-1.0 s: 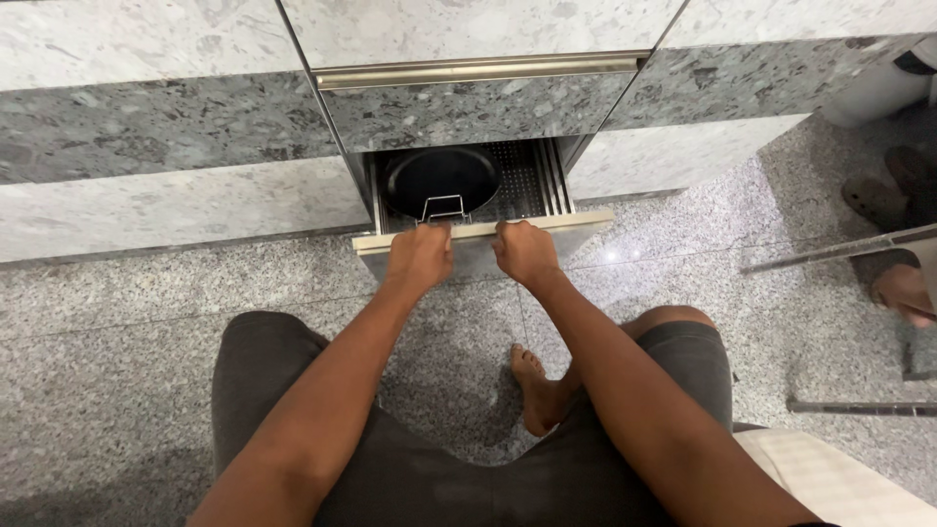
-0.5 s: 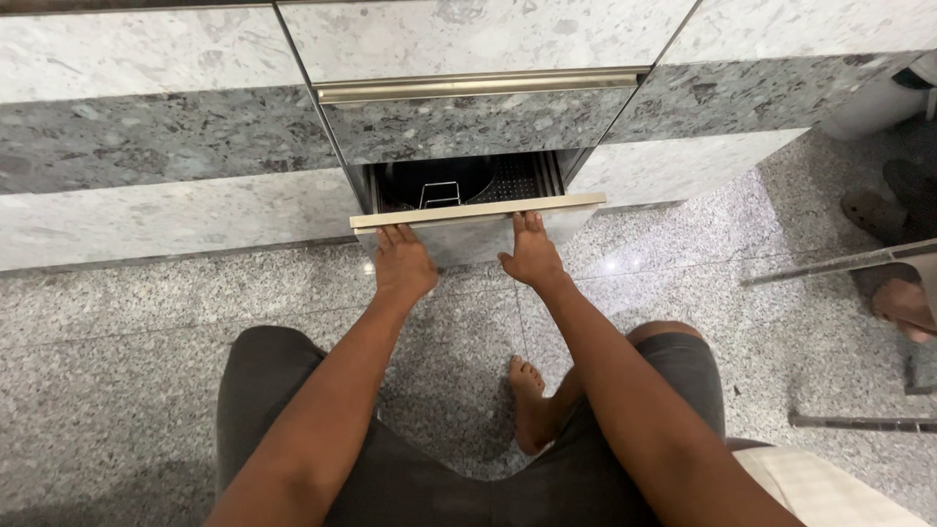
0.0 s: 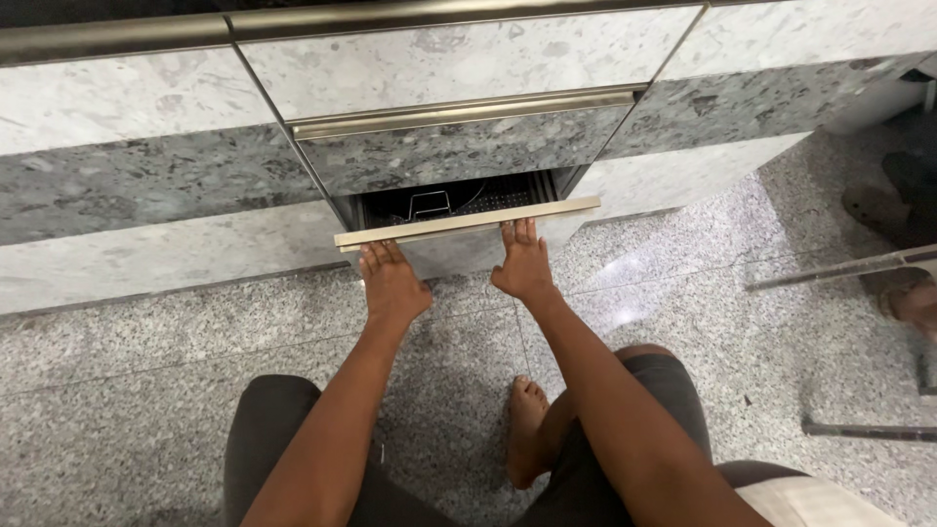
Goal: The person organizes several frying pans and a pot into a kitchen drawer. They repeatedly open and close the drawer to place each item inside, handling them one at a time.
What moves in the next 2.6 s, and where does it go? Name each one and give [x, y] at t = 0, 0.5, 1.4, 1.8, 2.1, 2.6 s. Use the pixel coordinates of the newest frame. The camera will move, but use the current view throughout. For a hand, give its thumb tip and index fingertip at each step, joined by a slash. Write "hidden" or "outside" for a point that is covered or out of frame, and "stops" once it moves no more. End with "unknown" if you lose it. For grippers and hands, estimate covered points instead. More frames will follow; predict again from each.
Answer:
kitchen drawer with metal handle and wire rack: [466, 227] [456, 209] [463, 204] [463, 225] [461, 244] [446, 294]
left hand: [420, 285]/[384, 241] [410, 245]/[383, 199] [411, 258]/[385, 210] [406, 272]/[386, 241] [386, 256]/[387, 247] [378, 297]/[373, 297]
right hand: [498, 271]/[508, 222] [500, 232]/[502, 184] [504, 242]/[508, 192] [504, 267]/[512, 217] [507, 290]/[510, 241] [483, 295]/[478, 285]

